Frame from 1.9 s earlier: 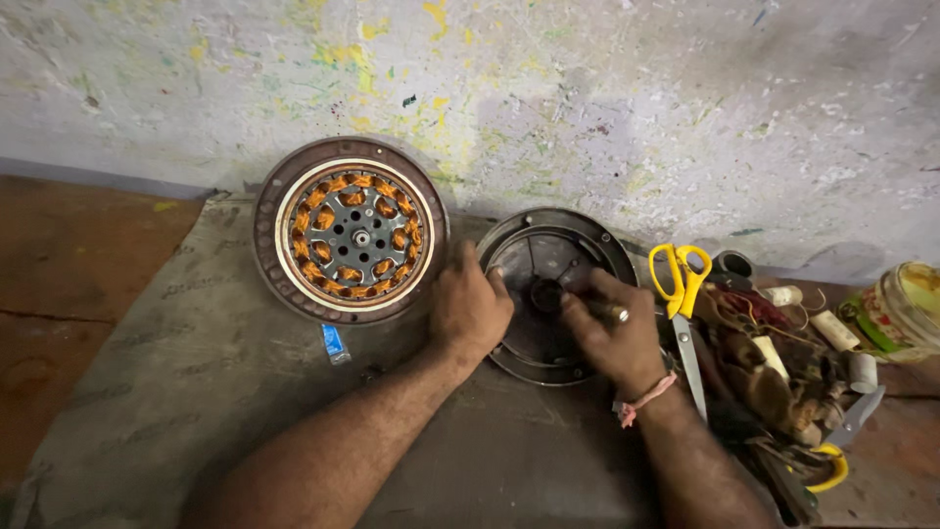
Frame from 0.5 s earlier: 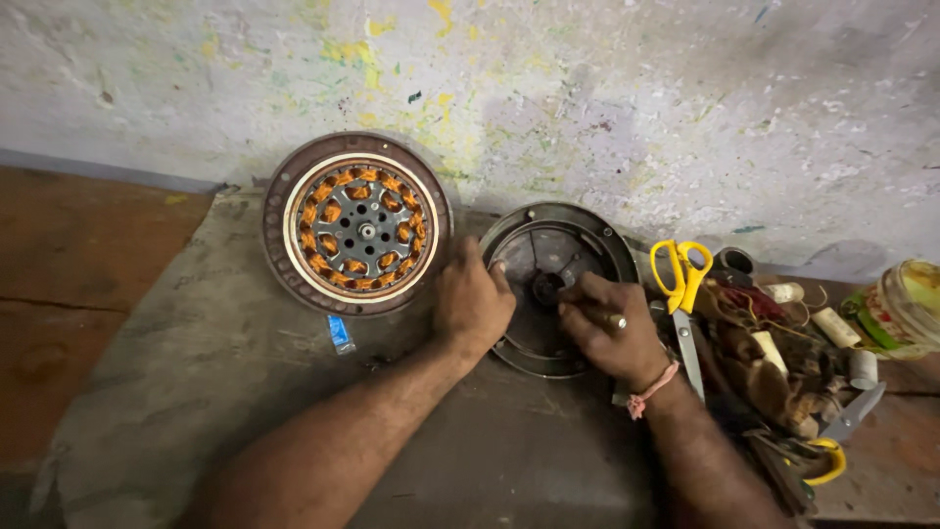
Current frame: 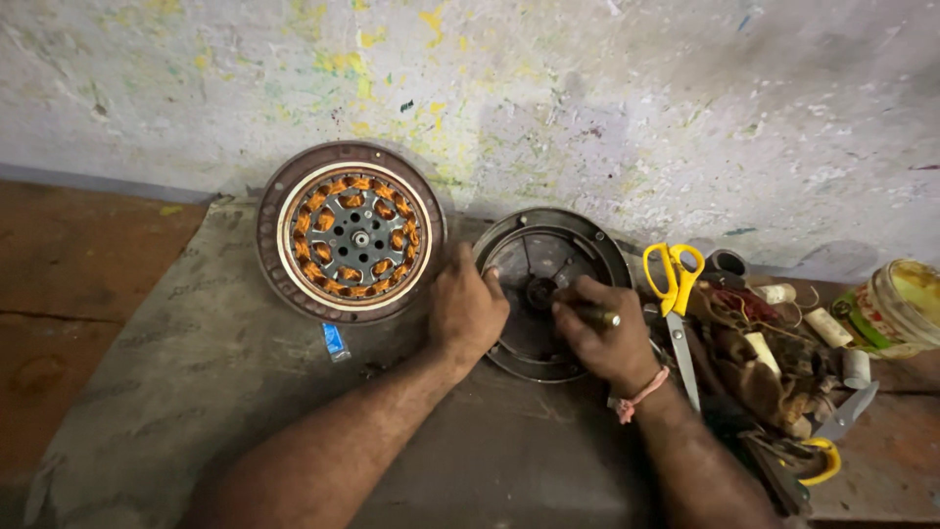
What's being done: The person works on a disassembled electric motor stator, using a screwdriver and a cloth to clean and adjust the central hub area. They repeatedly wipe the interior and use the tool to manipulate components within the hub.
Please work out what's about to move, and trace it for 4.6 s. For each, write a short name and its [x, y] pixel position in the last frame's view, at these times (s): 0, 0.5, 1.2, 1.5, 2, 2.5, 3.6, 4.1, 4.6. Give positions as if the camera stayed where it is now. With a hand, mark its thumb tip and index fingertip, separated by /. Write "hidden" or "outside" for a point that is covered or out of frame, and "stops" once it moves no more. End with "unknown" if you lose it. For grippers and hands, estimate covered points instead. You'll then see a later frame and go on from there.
round metal motor cover: [549, 295] [555, 291] [561, 276] [558, 268] [565, 269] [560, 270] [551, 279] [552, 296] [546, 297]
screwdriver: [590, 312] [607, 300] [612, 319] [593, 323] [614, 306] [651, 294] [634, 333] hidden hidden
large yellow-handled scissors: [673, 313] [673, 313] [673, 313] [673, 313] [673, 313] [673, 313] [695, 298] [697, 345] [624, 349]
left hand: [493, 273]/[467, 242] [498, 269]/[472, 241] [505, 261]/[490, 235] [509, 262]/[493, 231] [506, 265]/[493, 227] [503, 261]/[487, 220] [498, 265]/[484, 219] [502, 272]/[486, 237] [497, 274]/[475, 233]
right hand: [561, 307]/[560, 301] [570, 297]/[573, 294] [583, 302]/[591, 298] [558, 307]/[575, 312] [582, 290]/[588, 290] [630, 277]/[627, 282] [702, 334]/[716, 338] [601, 316]/[605, 304] [567, 319]/[568, 303]

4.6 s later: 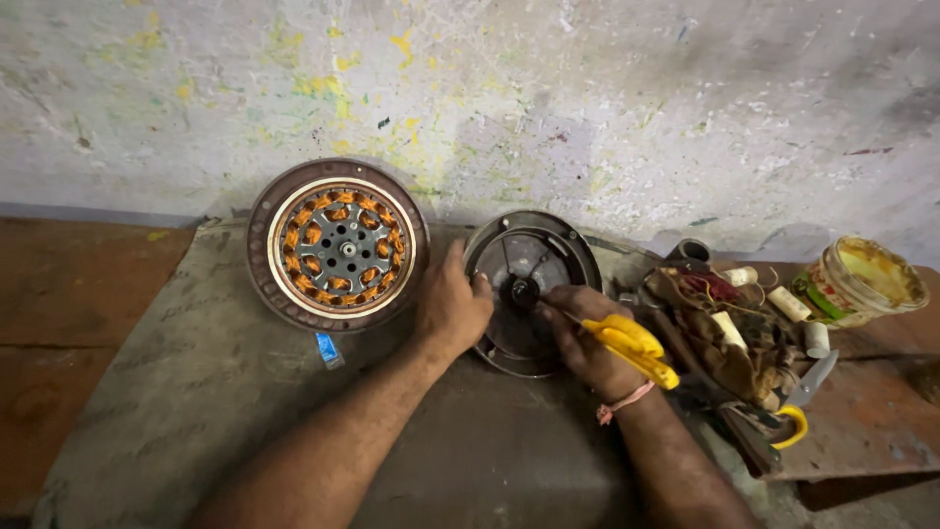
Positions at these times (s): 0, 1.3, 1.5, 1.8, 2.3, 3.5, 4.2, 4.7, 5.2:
large yellow-handled scissors: [599, 332] [606, 328] [585, 333] [591, 334] [607, 312] [587, 326] [622, 315] [595, 334] [690, 319]
left hand: [483, 273]/[460, 237] [485, 281]/[466, 237] [486, 280]/[468, 234] [485, 280]/[467, 229] [488, 280]/[470, 232] [484, 278]/[466, 228] [487, 282]/[469, 232] [492, 283]/[480, 231] [491, 278]/[472, 234]
right hand: [549, 310]/[548, 295] [533, 305]/[539, 301] [538, 301]/[537, 295] [532, 305]/[536, 300] [540, 300]/[544, 297] [536, 304]/[544, 301] [545, 299]/[549, 292] [534, 307]/[541, 302] [617, 294]/[602, 287]

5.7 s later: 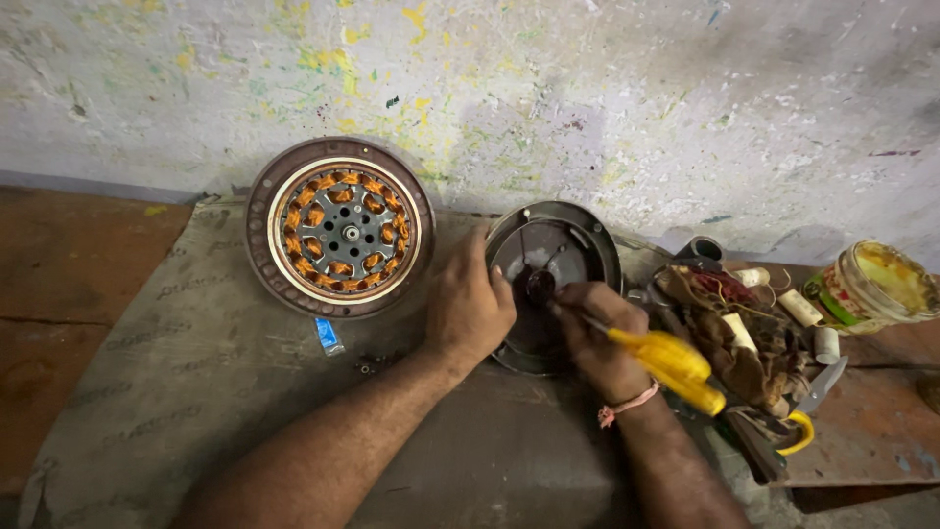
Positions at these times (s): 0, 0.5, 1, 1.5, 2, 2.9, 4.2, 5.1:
large yellow-handled scissors: [626, 341] [617, 351] [641, 331] [658, 323] [638, 337] [611, 347] [645, 316] [730, 337]
right hand: [557, 308]/[561, 298] [558, 309]/[561, 297] [569, 292]/[574, 293] [569, 293]/[573, 300] [558, 302]/[565, 306] [554, 298]/[562, 294] [558, 291]/[566, 299] [708, 270]/[675, 261]

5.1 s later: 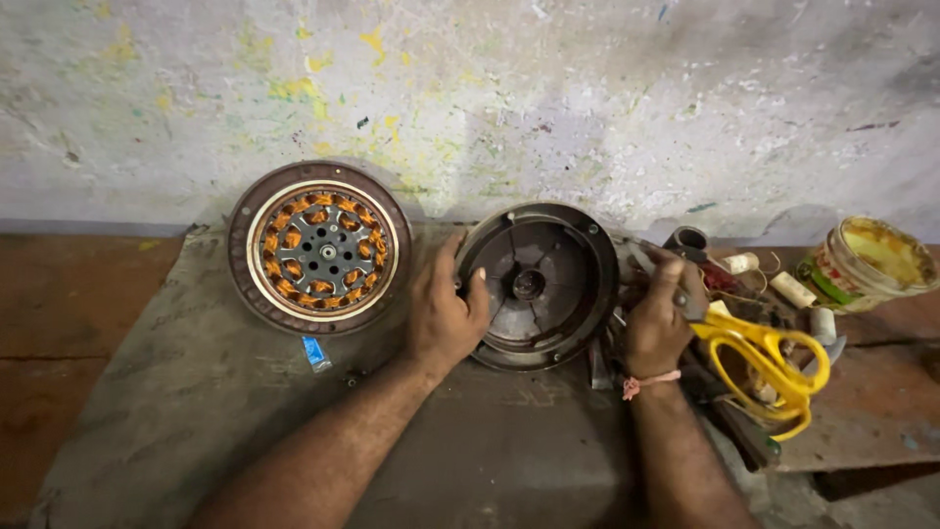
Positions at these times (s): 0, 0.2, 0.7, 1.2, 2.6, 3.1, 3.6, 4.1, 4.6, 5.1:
round metal motor cover: [535, 285] [533, 287] [543, 292] [554, 257] [512, 323] [512, 323] [512, 323] [512, 325] [507, 306] [513, 270]
large yellow-handled scissors: [708, 325] [711, 319] [712, 312] [727, 309] [749, 309] [754, 314] [745, 313] [718, 306] [705, 291] [634, 318]
left hand: [479, 272]/[459, 232] [485, 270]/[468, 236] [491, 289]/[513, 262] [485, 256]/[499, 219] [601, 226]/[585, 243] [605, 249]/[597, 245] [608, 267]/[614, 228] [559, 239]/[535, 240] [510, 242]/[488, 218] [468, 239]/[453, 230]
right hand: [679, 260]/[651, 254] [676, 260]/[639, 255] [679, 259]/[632, 251] [698, 255]/[651, 238] [692, 256]/[674, 254] [695, 254]/[680, 258] [684, 255]/[673, 259] [636, 264]/[629, 269] [619, 276]/[610, 282] [549, 296]/[552, 281]

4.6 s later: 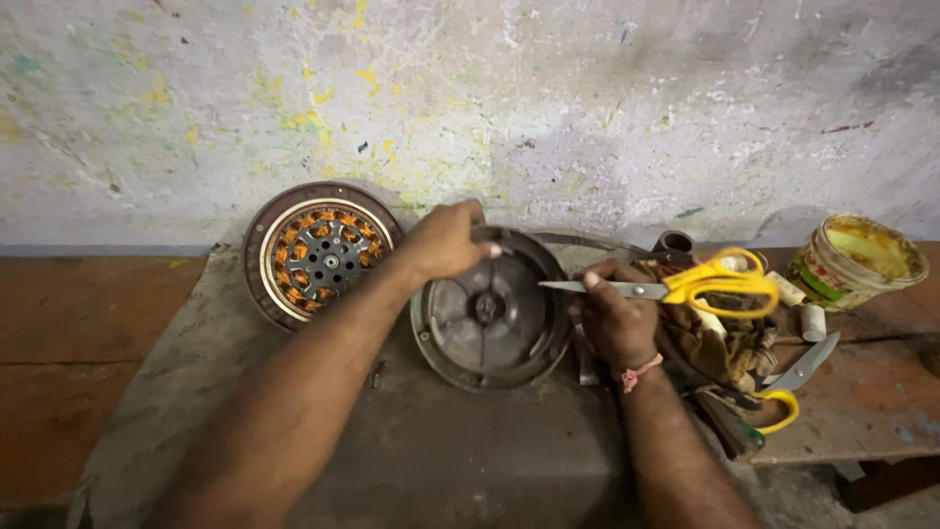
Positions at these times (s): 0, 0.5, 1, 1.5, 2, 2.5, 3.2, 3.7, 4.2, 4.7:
round metal motor cover: [491, 309] [494, 275] [489, 276] [496, 279] stops
large yellow-handled scissors: [673, 289] [609, 317] [555, 346] [521, 370] [574, 340] [572, 339] [577, 329] [564, 337] [605, 311] [569, 341]
left hand: [495, 251]/[476, 231] [456, 249]/[443, 242] [456, 253]/[447, 243] [454, 259]/[445, 242] [457, 266]/[447, 238] [453, 266]/[446, 243] [459, 271]/[447, 242] stops
right hand: [593, 278]/[586, 284] [531, 299]/[534, 285] [504, 303]/[503, 287] [496, 319]/[498, 312] [511, 294]/[515, 284] [519, 293]/[521, 286] [523, 286]/[528, 287] [514, 293]/[518, 296] [535, 285]/[531, 299] [515, 298]/[522, 295]

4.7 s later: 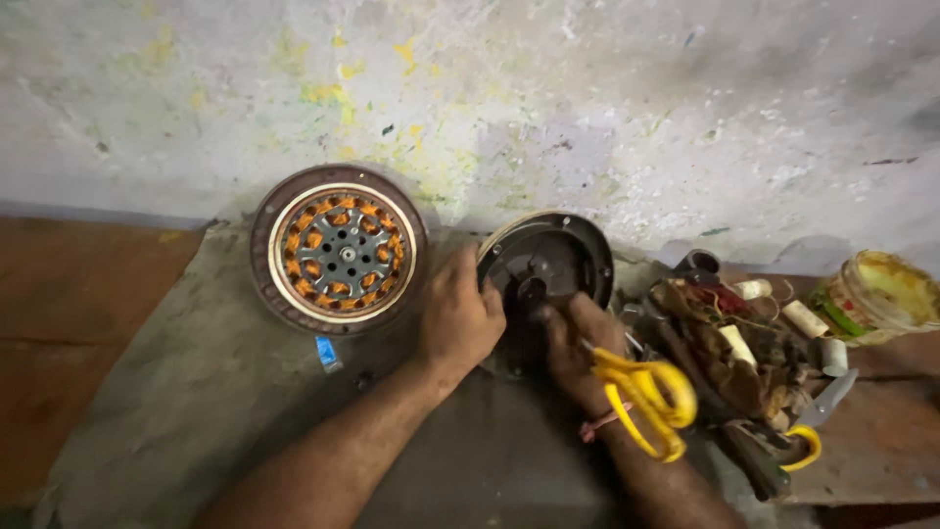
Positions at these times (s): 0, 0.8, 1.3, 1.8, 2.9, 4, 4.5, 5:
large yellow-handled scissors: [605, 364] [641, 345] [588, 383] [585, 381] [633, 343] [649, 348] [626, 380] [623, 383]
right hand: [548, 313]/[555, 310] [561, 306]/[562, 320] [544, 317]/[553, 312] [544, 317]/[543, 308] [562, 301]/[565, 312] [573, 306]/[579, 321] [577, 312]/[589, 319] [570, 317]/[576, 315]

